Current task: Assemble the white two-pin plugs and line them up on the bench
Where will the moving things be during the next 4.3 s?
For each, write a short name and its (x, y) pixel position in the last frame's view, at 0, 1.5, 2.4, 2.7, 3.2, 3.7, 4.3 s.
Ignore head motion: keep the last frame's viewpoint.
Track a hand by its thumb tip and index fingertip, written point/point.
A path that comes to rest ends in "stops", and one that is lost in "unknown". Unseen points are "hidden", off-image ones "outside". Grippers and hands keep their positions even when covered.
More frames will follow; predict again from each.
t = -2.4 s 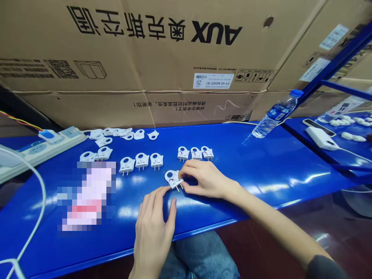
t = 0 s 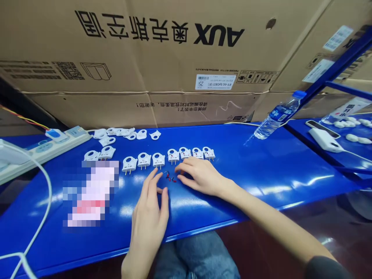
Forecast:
white two-pin plug: (159, 160) (159, 177) (171, 178) (172, 179) stops
left hand: (165, 188)/(164, 174) (159, 186)/(158, 180) (166, 190)/(168, 182) (168, 190)/(169, 182) (169, 190)/(170, 182) (169, 191)/(171, 183) (171, 192)/(174, 184)
right hand: (179, 177)/(176, 174) (176, 188)/(178, 180) (175, 177)/(178, 174) (178, 176)/(173, 174) (176, 175)/(171, 175) (176, 176)/(176, 177) (175, 180)/(177, 178)

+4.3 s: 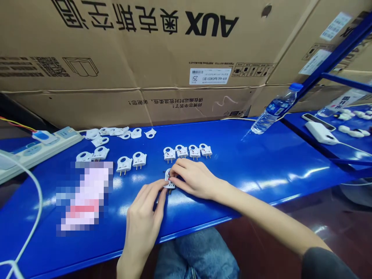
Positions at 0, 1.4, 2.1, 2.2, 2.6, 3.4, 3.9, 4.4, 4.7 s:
white two-pin plug: (169, 180) (162, 177) (163, 174) (164, 175) (165, 174) (163, 175) (163, 176) (157, 174) (152, 166)
left hand: (166, 191)/(170, 182) (160, 186)/(159, 182) (161, 189)/(158, 179) (163, 189)/(161, 177) (167, 189)/(164, 176) (166, 190)/(165, 176) (166, 190)/(165, 178) (162, 186)/(159, 176) (157, 177)/(155, 168)

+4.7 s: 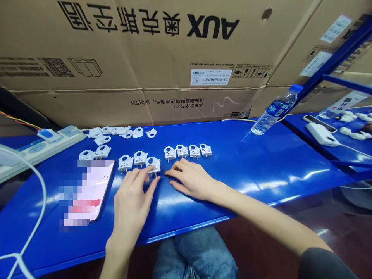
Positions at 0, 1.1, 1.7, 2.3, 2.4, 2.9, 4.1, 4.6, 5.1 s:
white two-pin plug: (153, 164) (157, 154) stops
white two-pin plug: (140, 158) hidden (140, 164) (170, 179) stops
left hand: (158, 175)/(156, 167) (158, 162)/(157, 154) (140, 172)/(139, 167) (164, 188)/(167, 183) (166, 187)/(167, 182) (168, 189)/(165, 181) (168, 189)/(166, 186) stops
right hand: (170, 182)/(167, 174) (171, 183)/(171, 181) (171, 179)/(169, 176) (174, 171)/(172, 171) (173, 173)/(171, 172) (169, 177)/(168, 179) stops

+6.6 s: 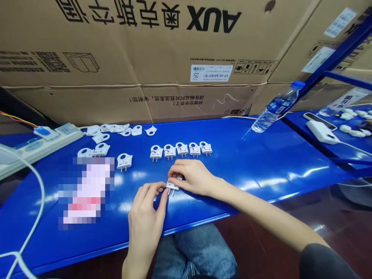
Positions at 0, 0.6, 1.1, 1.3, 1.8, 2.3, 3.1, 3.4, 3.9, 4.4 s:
white two-pin plug: (173, 184) (175, 182) (168, 180) (165, 179) (143, 167) (142, 157) stops
white two-pin plug: (124, 160) (124, 160) (124, 160) (124, 160) (124, 160) (124, 160) (124, 160) (124, 160) (133, 181) (171, 177)
left hand: (167, 189)/(167, 189) (171, 192)/(173, 185) (167, 191)/(168, 187) (164, 190)/(165, 186) (142, 173)/(142, 174) (139, 160)/(140, 162) (137, 161)/(134, 156) (127, 167)/(123, 163) (134, 188)/(133, 187) (166, 183)/(164, 179)
right hand: (169, 179)/(171, 179) (172, 170)/(170, 171) (177, 167)/(172, 167) (178, 168)/(173, 167) (178, 170)/(175, 169) (177, 172)/(174, 170) (175, 173)/(173, 172) (175, 173)/(174, 172) (176, 172)/(174, 171) (176, 169)/(173, 169)

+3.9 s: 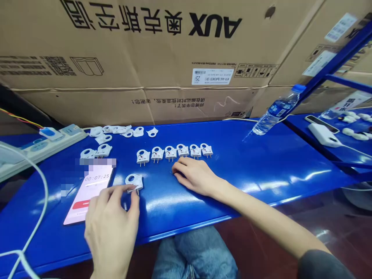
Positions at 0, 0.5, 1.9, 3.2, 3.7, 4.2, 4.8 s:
white two-pin plug: (134, 182) (172, 178) (173, 179) (135, 181) (125, 169) (124, 161) (125, 161)
left hand: (135, 189)/(134, 187) (166, 185)/(165, 180) (175, 185)/(163, 177) (134, 190)/(135, 187) (133, 180)/(127, 174) (134, 172)/(125, 162) (172, 193)/(164, 175)
right hand: (177, 173)/(175, 172) (176, 170)/(174, 171) (174, 177)/(173, 177) (189, 185)/(185, 179) (191, 180)/(188, 175) (195, 181)/(187, 175) (185, 187)/(183, 169)

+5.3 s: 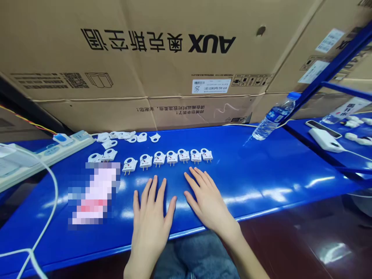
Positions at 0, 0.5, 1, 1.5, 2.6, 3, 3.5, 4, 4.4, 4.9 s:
left hand: (173, 197)/(165, 179) (172, 197)/(166, 180) (172, 197)/(165, 180) (174, 188)/(162, 171) (169, 199)/(167, 179) (170, 200)/(168, 182) stops
right hand: (186, 191)/(184, 173) (186, 191)/(184, 174) (187, 191)/(184, 175) (211, 176)/(200, 163) (180, 198)/(180, 177) (176, 199)/(175, 178) (176, 200)/(175, 179) (201, 168)/(196, 165) (206, 151)/(203, 151) (207, 153)/(204, 155)

